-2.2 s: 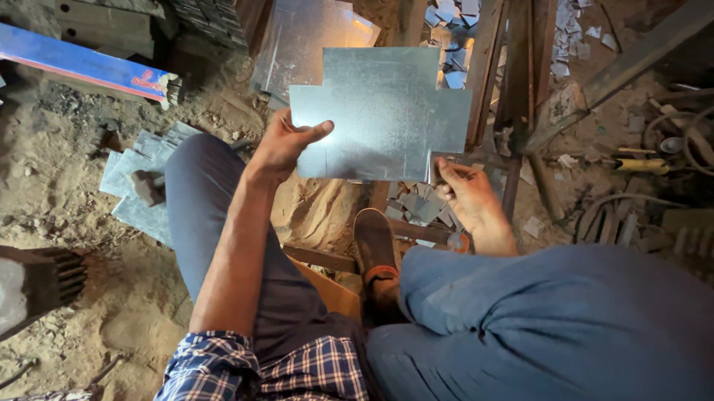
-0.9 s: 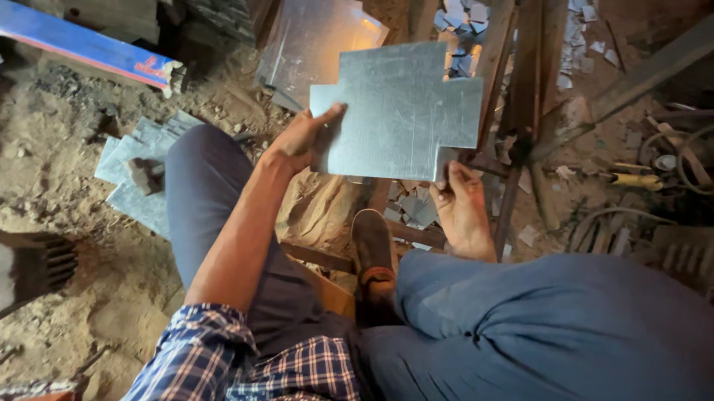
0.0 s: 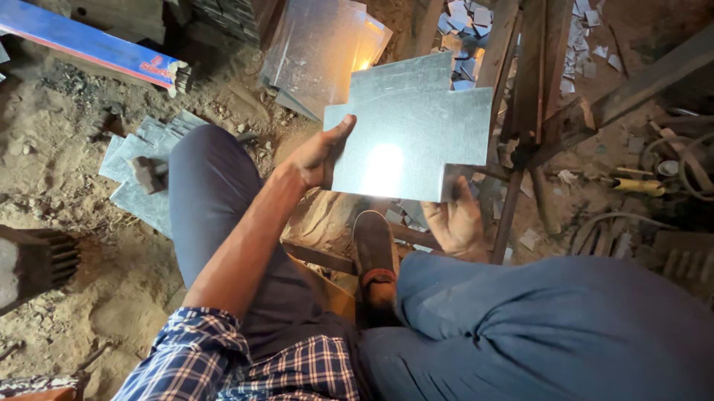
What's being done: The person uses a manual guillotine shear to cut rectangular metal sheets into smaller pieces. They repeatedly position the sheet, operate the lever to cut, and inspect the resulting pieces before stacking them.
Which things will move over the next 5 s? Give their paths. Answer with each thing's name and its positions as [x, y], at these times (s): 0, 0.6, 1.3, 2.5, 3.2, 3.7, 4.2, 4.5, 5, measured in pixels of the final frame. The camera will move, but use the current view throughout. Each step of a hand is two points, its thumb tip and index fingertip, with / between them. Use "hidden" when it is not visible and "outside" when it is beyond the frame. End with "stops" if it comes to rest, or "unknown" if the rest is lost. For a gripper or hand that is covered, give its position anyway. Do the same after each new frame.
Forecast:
notched galvanized metal sheet: [408, 130] [380, 111] [398, 123] [398, 138] [388, 134] [382, 134] [392, 136] [392, 142] [362, 125]
small square metal offcut: [457, 184] [450, 144] [461, 171] [446, 192] [441, 176] [439, 171] [452, 173] [447, 181] hidden
left hand: [346, 118]/[350, 124] [334, 111]/[338, 116] [350, 119]/[354, 124] [356, 121]/[356, 127] [350, 122]/[350, 130] [343, 121]/[341, 130] [349, 125]/[350, 132] [351, 128]/[352, 134] [327, 120]/[330, 123]
right hand: [462, 179]/[450, 187] [431, 171]/[450, 149] [429, 170]/[433, 175] [444, 189]/[447, 191] [423, 184]/[443, 172] [438, 181]/[448, 167] [460, 174]/[454, 181] [455, 187]/[444, 188] [444, 193]/[453, 187]

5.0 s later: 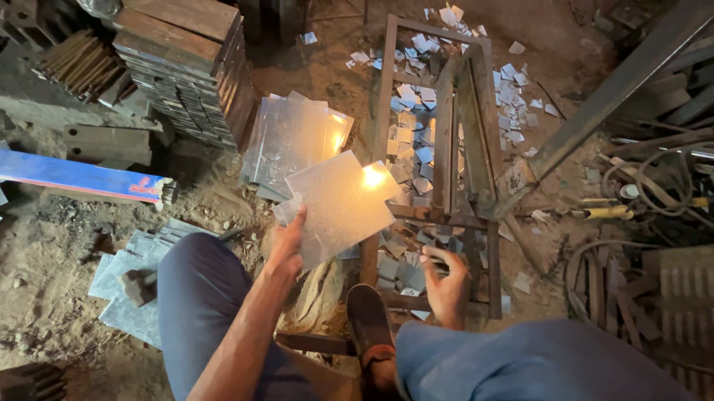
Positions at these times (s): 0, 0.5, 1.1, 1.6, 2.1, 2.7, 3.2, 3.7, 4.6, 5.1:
notched galvanized metal sheet: [337, 206] [332, 204] [369, 244] [393, 226] [433, 238] [457, 212] [452, 161] [449, 151] stops
long steel shear lever: [602, 98] [602, 98] [602, 98] [602, 98] [602, 98] [592, 104] [613, 87] [614, 85] [613, 89] [644, 157]
left hand: [304, 208]/[308, 208] [302, 202]/[306, 204] [322, 207]/[339, 212] [359, 239]/[364, 229] [412, 223]/[412, 221] [435, 182]/[429, 188] [446, 148]/[440, 151] [444, 139]/[437, 143] [447, 135]/[440, 138] [447, 135]/[434, 140]
right hand: [423, 258]/[430, 251] [418, 256]/[422, 259] [434, 257]/[425, 252] [428, 271]/[428, 258] [525, 251]/[511, 232] outside/[625, 58] outside/[629, 71] outside/[631, 78] outside/[633, 72] outside/[659, 152]

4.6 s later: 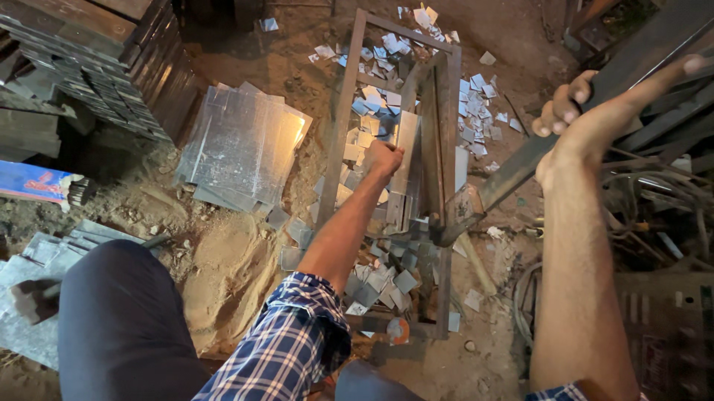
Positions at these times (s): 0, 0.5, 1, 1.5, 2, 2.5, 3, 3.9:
notched galvanized metal sheet: [411, 162] [409, 160] [410, 158] [409, 158] [410, 157] [415, 159] [377, 178] [377, 146]
long steel shear lever: [569, 120] [610, 199] [557, 360] [548, 343] [568, 125] [582, 136] [569, 146] [580, 152]
left hand: [406, 145]/[399, 148] [405, 146]/[392, 149] [408, 146]/[396, 153] [407, 154]/[396, 158] [411, 162]/[397, 167] [405, 164]/[396, 170] [351, 157]/[359, 159] [351, 135]/[353, 132]
right hand: [682, 98]/[589, 105] [712, 182]/[608, 199] [621, 367]/[564, 384] [638, 354]/[575, 372] [712, 47]/[631, 91] [691, 34]/[616, 79] [659, 27]/[606, 73] [660, 23]/[615, 68]

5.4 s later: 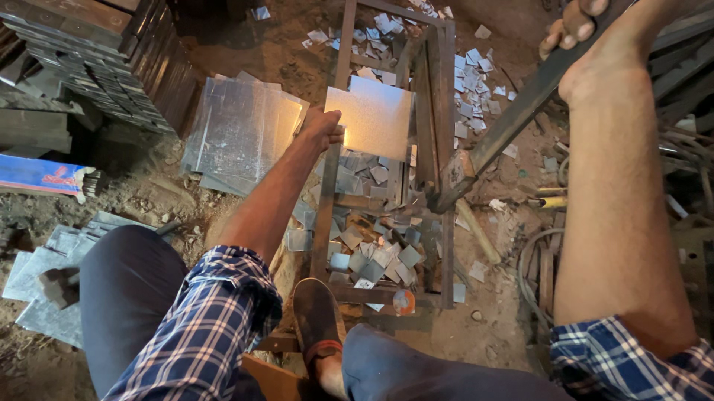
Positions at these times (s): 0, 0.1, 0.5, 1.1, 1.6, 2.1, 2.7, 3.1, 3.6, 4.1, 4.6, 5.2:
notched galvanized metal sheet: [371, 119] [371, 120] [371, 118] [371, 117] [374, 118] [375, 119] [347, 179] [279, 238] [274, 203] [273, 205] [268, 206] [278, 206]
long steel shear lever: [535, 91] [535, 92] [535, 91] [500, 331] [563, 298] [580, 198] [473, 172] stops
small square metal offcut: hidden hidden hidden hidden hidden hidden hidden [355, 235] [345, 229] [333, 249] [330, 247] [337, 245]
left hand: [343, 107]/[343, 103] [344, 106]/[343, 104] [345, 105]/[342, 101] [346, 106]/[346, 102] [345, 108]/[345, 103] [345, 109]/[344, 105] [307, 158]/[308, 157] [196, 208]/[208, 208] [216, 199]/[239, 199] [238, 199]/[248, 197] [229, 193]/[241, 201] [226, 200]/[242, 201]
right hand: outside/[608, 34] outside/[606, 39] outside/[606, 38] [520, 358]/[501, 347] [636, 299]/[568, 320] [687, 168]/[633, 218] [580, 134]/[545, 135] [407, 220]/[359, 218] [357, 228]/[347, 222] [322, 248]/[327, 251] [335, 238]/[328, 249] [345, 242]/[339, 254]

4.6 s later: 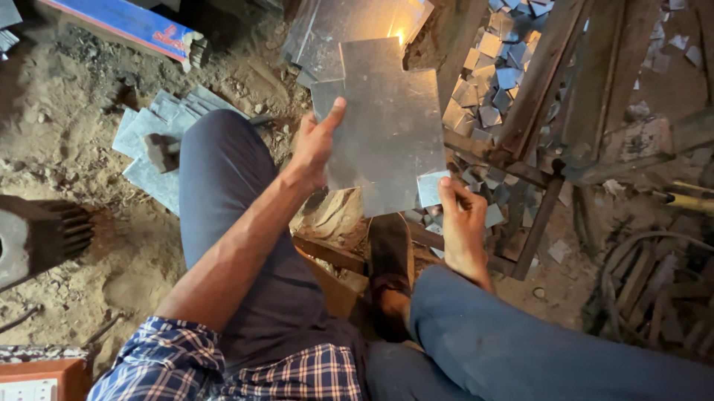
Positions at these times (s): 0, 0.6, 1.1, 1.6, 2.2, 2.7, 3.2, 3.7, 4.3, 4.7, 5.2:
notched galvanized metal sheet: [379, 126] [394, 129] [386, 136] [382, 134] [414, 156] [383, 124] [419, 141] [380, 140] [381, 145] [384, 151] [387, 146]
small square metal offcut: [433, 188] [451, 191] [444, 190] [433, 202] [414, 214] [435, 193] [423, 198] [434, 193] [441, 183] [444, 187] [442, 195]
left hand: [342, 100]/[350, 113] [335, 107]/[350, 113] [341, 107]/[355, 116] [349, 104]/[352, 124] [383, 163]/[377, 158] [334, 100]/[338, 120] [370, 147]/[384, 151] [338, 116]/[348, 121] [342, 120]/[356, 124] [343, 126]/[357, 132] [350, 122]/[356, 121]
right hand: [443, 181]/[429, 190] [462, 191]/[450, 201] [455, 185]/[446, 188] [441, 191]/[436, 206] [424, 205]/[416, 215] [446, 197]/[440, 195] [429, 193]/[424, 209] [443, 197]/[434, 198] [439, 207]/[443, 185] [440, 205]/[446, 184] [441, 206]/[443, 190]

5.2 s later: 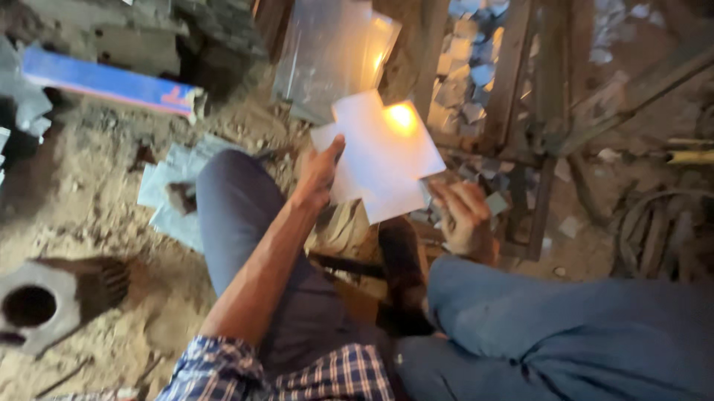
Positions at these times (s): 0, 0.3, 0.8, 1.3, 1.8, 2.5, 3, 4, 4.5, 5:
notched galvanized metal sheet: [379, 154] [377, 146] [387, 146] [417, 161] [369, 161] [388, 154] [380, 150] [370, 148] [379, 144] [374, 143]
small square metal offcut: [435, 187] [428, 194] [415, 205] [418, 201] [418, 211] [426, 207] [433, 198] [426, 192] [431, 200] [451, 191]
left hand: [342, 139]/[349, 138] [341, 129]/[347, 131] [364, 138]/[357, 155] [391, 174]/[387, 177] [343, 143]/[352, 152] [362, 144]/[360, 166] [341, 133]/[349, 142] [335, 131]/[342, 132] [343, 128]/[351, 139] [338, 129]/[346, 134]
right hand: [436, 198]/[435, 183] [433, 199]/[431, 187] [420, 211]/[421, 202] [418, 211]/[413, 202] [428, 205]/[429, 203] [439, 201]/[428, 214] [435, 204]/[447, 199] [430, 200]/[432, 191] [434, 197]/[436, 205] [450, 193]/[459, 177]

